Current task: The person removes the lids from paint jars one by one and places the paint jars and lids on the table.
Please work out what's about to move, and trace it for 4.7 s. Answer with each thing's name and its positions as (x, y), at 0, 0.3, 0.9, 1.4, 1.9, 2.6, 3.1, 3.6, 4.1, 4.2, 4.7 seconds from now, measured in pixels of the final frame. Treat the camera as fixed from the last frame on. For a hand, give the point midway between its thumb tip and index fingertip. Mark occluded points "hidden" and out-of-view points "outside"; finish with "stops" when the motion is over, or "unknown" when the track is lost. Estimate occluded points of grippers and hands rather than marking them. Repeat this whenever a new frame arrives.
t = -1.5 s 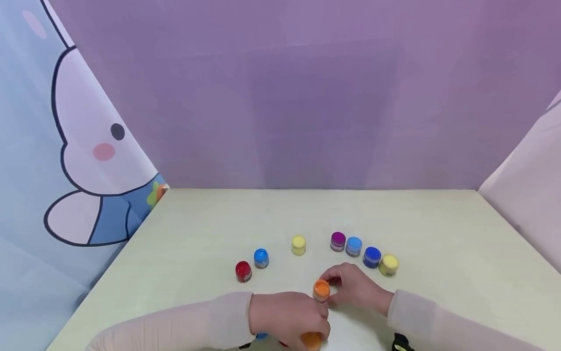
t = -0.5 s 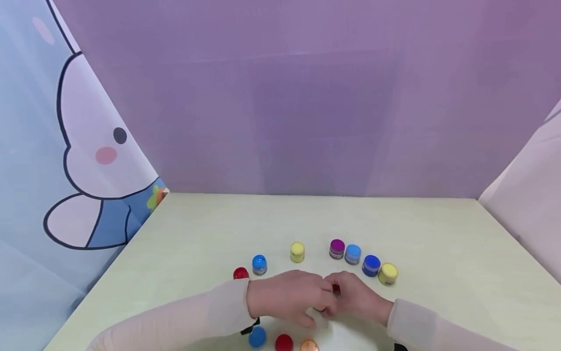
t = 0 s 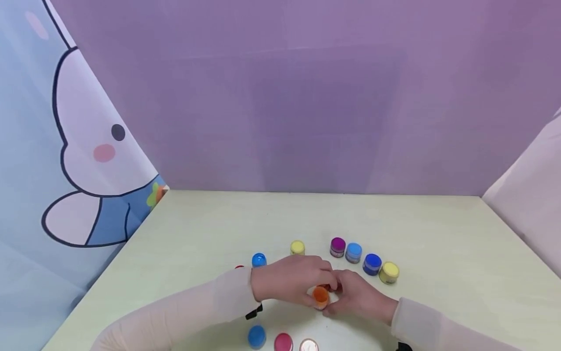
orange paint jar: (321, 297) (320, 297) (322, 299) (313, 287) (286, 265) (278, 257) stops
yellow paint jar: (298, 250) (298, 250) (298, 250) (298, 250) (298, 250) (298, 250) (299, 254) (317, 297) (320, 306) stops
yellow jar lid: (298, 246) (298, 246) (298, 246) (298, 246) (298, 246) (298, 246) (299, 248) (317, 289) (320, 299) stops
left hand: (326, 301) (327, 298) (325, 303) (314, 291) (285, 267) (286, 252) (298, 253) (316, 294) (320, 304) stops
right hand: (319, 302) (319, 300) (333, 301) (332, 301) (323, 300) (321, 294) (320, 292) (321, 291) (317, 302) (316, 302) (313, 306)

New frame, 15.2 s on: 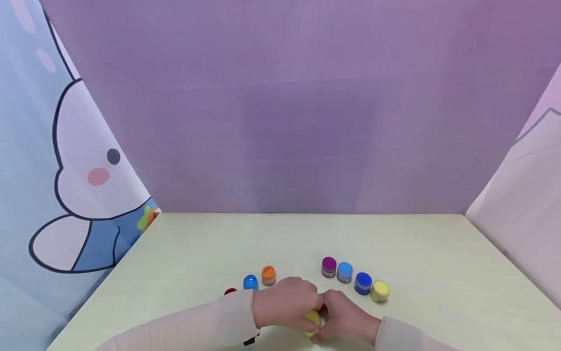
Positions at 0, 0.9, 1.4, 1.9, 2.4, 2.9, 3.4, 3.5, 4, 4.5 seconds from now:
yellow jar lid: (312, 318) (312, 322) (311, 315) (279, 316) (241, 339) outside outside stops
left hand: (318, 325) (313, 327) (316, 319) (282, 323) (240, 344) outside outside (238, 346) (291, 322) (311, 330)

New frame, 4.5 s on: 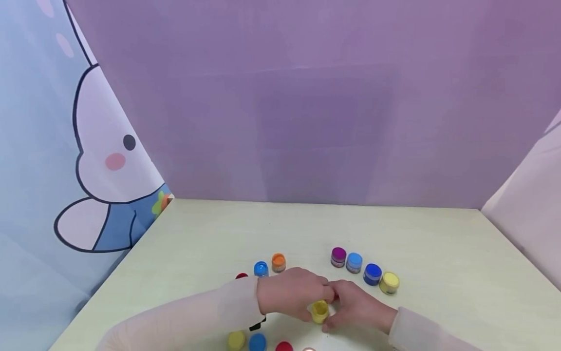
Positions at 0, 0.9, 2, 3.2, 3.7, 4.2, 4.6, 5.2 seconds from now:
yellow paint jar: (320, 312) (322, 312) (300, 255) stops
yellow paint jar with lid: (389, 283) (389, 283) (389, 283) (389, 283) (389, 282) (388, 281) (389, 282) (345, 292)
left hand: (319, 317) (324, 319) (300, 259) (297, 256) (300, 262) (304, 275) (306, 285) (309, 298)
right hand: (317, 312) (327, 309) (329, 308) (342, 295) (361, 276) (384, 279) (386, 283) (341, 293)

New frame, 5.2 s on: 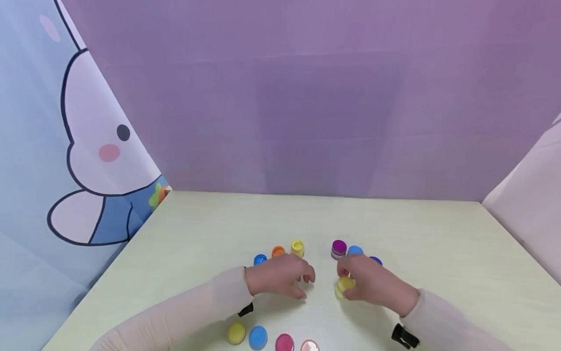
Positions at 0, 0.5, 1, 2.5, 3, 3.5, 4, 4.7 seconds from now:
yellow paint jar with lid: (345, 287) (319, 293) (315, 297) stops
left hand: (309, 292) (308, 297) (308, 300) (314, 302) stops
right hand: (341, 287) (314, 295) (310, 301) stops

